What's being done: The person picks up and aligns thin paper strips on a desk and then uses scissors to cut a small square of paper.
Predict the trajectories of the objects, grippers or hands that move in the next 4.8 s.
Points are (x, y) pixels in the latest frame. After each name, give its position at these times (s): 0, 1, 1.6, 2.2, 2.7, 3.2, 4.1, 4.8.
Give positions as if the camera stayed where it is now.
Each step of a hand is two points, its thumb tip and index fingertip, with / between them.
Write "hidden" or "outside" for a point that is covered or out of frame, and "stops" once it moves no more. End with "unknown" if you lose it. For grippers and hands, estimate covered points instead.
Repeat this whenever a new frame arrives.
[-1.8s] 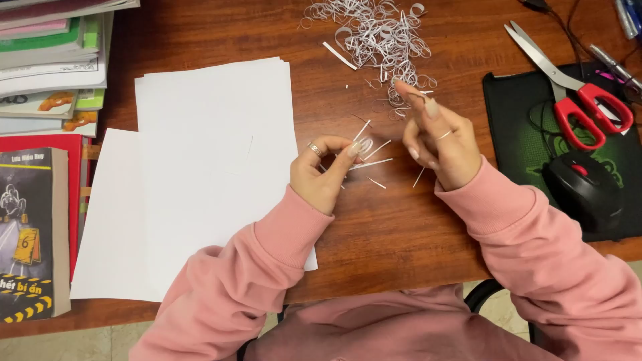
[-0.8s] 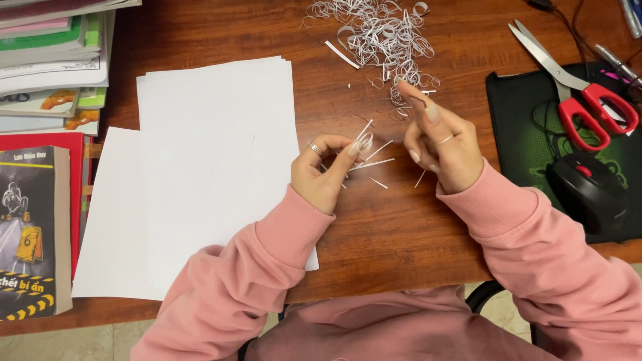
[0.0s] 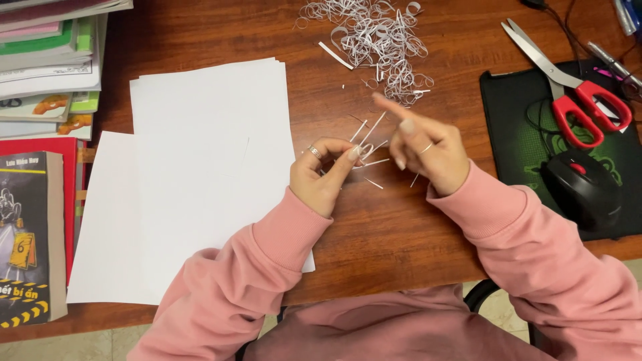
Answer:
small clear plastic ruler piece: (394, 120) (403, 112) (374, 154) (370, 147) (384, 131) (399, 115) (399, 143) (434, 77)
left hand: (356, 153)/(357, 151) (351, 152)/(352, 150) (350, 149)/(352, 146) (351, 152)/(353, 149) (352, 151)/(352, 150) (351, 152)/(352, 151) (363, 163)/(369, 160) (357, 194)/(347, 138)
right hand: (407, 122)/(383, 104) (414, 113)/(393, 92) (390, 151)/(366, 121) (383, 148)/(359, 126) (393, 133)/(372, 109) (410, 118)/(388, 97) (379, 162)/(375, 150) (416, 95)/(442, 37)

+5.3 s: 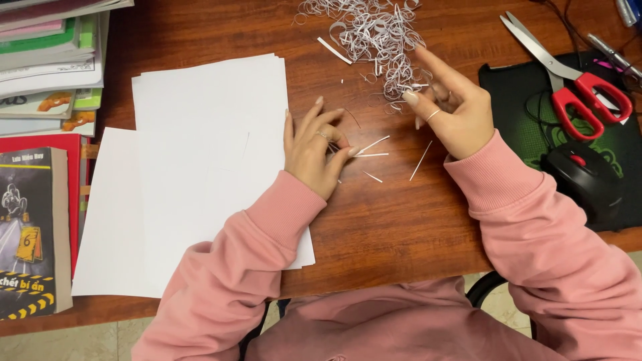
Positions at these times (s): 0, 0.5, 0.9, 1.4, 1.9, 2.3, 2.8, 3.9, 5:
small clear plastic ruler piece: (425, 82) (376, 135) (387, 118) (372, 139) (370, 144) (371, 141) (402, 107) (371, 144) (397, 108)
bunch of thin white paper strips: (339, 149) (360, 142) (359, 133) (358, 142) (363, 143) (363, 140) (363, 127) (355, 141) (363, 124)
left hand: (356, 147)/(342, 151) (355, 148)/(346, 146) (352, 146)/(350, 132) (355, 150)/(354, 146) (356, 149)/(355, 147) (351, 147)/(350, 142) stops
right hand: (408, 100)/(421, 49) (390, 130)/(354, 124) (406, 114)/(364, 114) (388, 137)/(358, 124) (382, 143)/(355, 129) (385, 140)/(357, 128) (412, 111)/(388, 87) (386, 152)/(362, 113) (407, 111)/(386, 88)

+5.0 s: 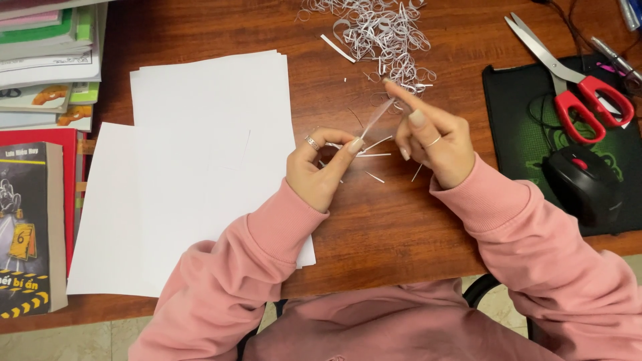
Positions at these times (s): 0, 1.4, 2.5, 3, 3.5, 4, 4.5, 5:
small clear plastic ruler piece: (403, 109) (402, 137) (449, 85) (411, 107) (433, 100) (423, 113) (391, 135) (386, 137)
bunch of thin white paper strips: (369, 125) (371, 146) hidden hidden hidden hidden hidden hidden
bunch of thin white paper strips: hidden hidden hidden (373, 138) (375, 131) (375, 143) (367, 120) (366, 136)
left hand: (357, 146)/(355, 144) (367, 158)/(370, 152) (342, 134)/(328, 136) (358, 148)/(347, 143) (356, 145)/(344, 142) (369, 158)/(362, 151) (349, 138)/(352, 137) (351, 139)/(354, 138)
right hand: (414, 113)/(392, 89) (382, 152)/(383, 139) (425, 90)/(420, 76) (396, 123)/(383, 98) (407, 112)/(404, 117) (398, 126)/(401, 125) (406, 140)/(367, 117) (400, 144)/(368, 112)

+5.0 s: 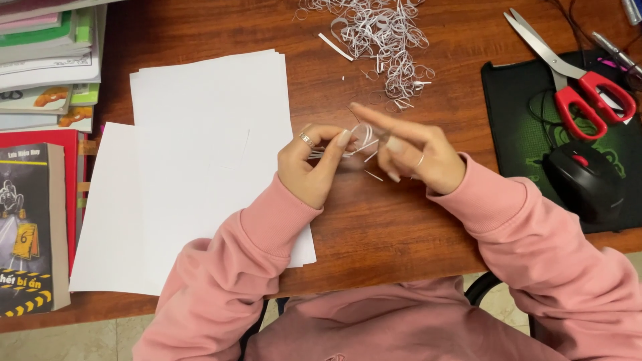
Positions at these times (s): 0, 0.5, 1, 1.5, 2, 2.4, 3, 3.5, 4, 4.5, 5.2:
small clear plastic ruler piece: (380, 136) (367, 153) (367, 147) (385, 120) (407, 96) (401, 98) (389, 123) (368, 139) (365, 142) (365, 138) (405, 114)
bunch of thin white paper strips: (361, 135) (360, 137) (357, 140) (362, 134) (356, 138) (358, 134) (351, 127) (353, 126) (355, 130) (352, 129) (358, 135)
left hand: (346, 139)/(349, 137) (345, 138)/(350, 136) (348, 142)/(353, 141) (347, 144)/(352, 143) (345, 141)/(350, 139) (345, 140)/(348, 140) (340, 136)/(344, 135) (342, 136)/(347, 135) (345, 140)/(350, 138) (347, 141)/(352, 140) (350, 145)/(359, 147)
right hand: (394, 142)/(363, 111) (380, 158)/(351, 119) (378, 152)/(351, 124) (395, 122)/(371, 93) (415, 101)/(398, 72) (406, 110)/(388, 82) (402, 131)/(378, 90) (382, 146)/(356, 110) (378, 147)/(349, 116) (376, 143)/(353, 112) (394, 137)/(375, 97)

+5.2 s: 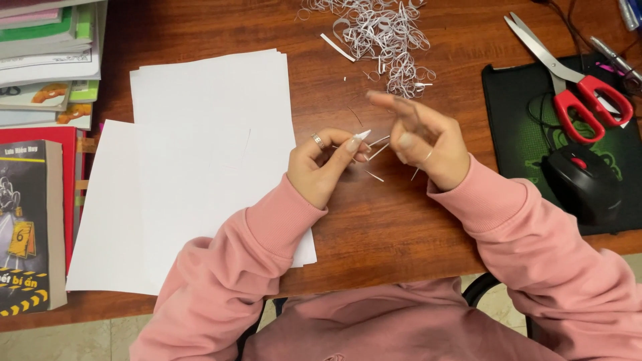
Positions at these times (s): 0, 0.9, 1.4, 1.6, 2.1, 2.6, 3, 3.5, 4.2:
small clear plastic ruler piece: (409, 114) (463, 64) (467, 73) (457, 82) (460, 85) (450, 89) (402, 136) (416, 100) (408, 108)
single thin white paper strip: (414, 174) (414, 174) (414, 174) (427, 181) (408, 227) (400, 277) (354, 106) (389, 100) (386, 111)
left hand: (353, 145)/(362, 147) (356, 151)/(357, 141) (418, 247)/(422, 197) (424, 247)/(428, 197) (404, 322)/(407, 251) (389, 301)/(398, 292) (335, 116)/(346, 110) (374, 110)/(378, 104) (375, 126)/(373, 123)
right hand: (398, 137)/(379, 97) (439, 70)/(463, 21) (444, 86)/(462, 37) (437, 93)/(455, 44) (438, 95)/(454, 47) (433, 100)/(445, 52) (419, 143)/(384, 108) (434, 102)/(397, 84) (428, 102)/(386, 92)

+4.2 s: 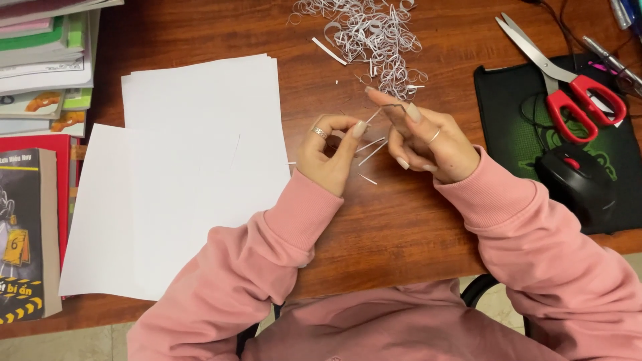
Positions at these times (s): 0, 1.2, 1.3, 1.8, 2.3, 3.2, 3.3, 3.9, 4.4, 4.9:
small clear plastic ruler piece: (394, 112) (397, 101) (417, 91) (389, 115) (434, 80) (384, 128) (383, 125) (388, 118) (390, 120) (372, 136)
single thin white paper strip: (374, 115) (373, 110) (364, 120) (361, 121) (376, 113) hidden hidden hidden hidden hidden
bunch of thin white paper strips: hidden hidden hidden hidden hidden (335, 179) (333, 188) (369, 318) (357, 223) (359, 140)
left hand: (361, 131)/(360, 128) (355, 130)/(354, 128) (353, 129)/(353, 127) (353, 129)/(352, 126) (368, 124)/(370, 122) (341, 204)/(325, 154) (343, 228)/(324, 169) (341, 313)/(352, 297) (345, 223)/(346, 219) (356, 147)/(352, 139)
right hand: (413, 106)/(373, 97) (409, 105)/(385, 83) (429, 92)/(405, 70) (401, 122)/(380, 90) (446, 82)/(421, 56) (391, 143)/(379, 106) (390, 139)/(379, 102) (391, 131)/(382, 93) (401, 123)/(377, 96) (391, 133)/(358, 124)

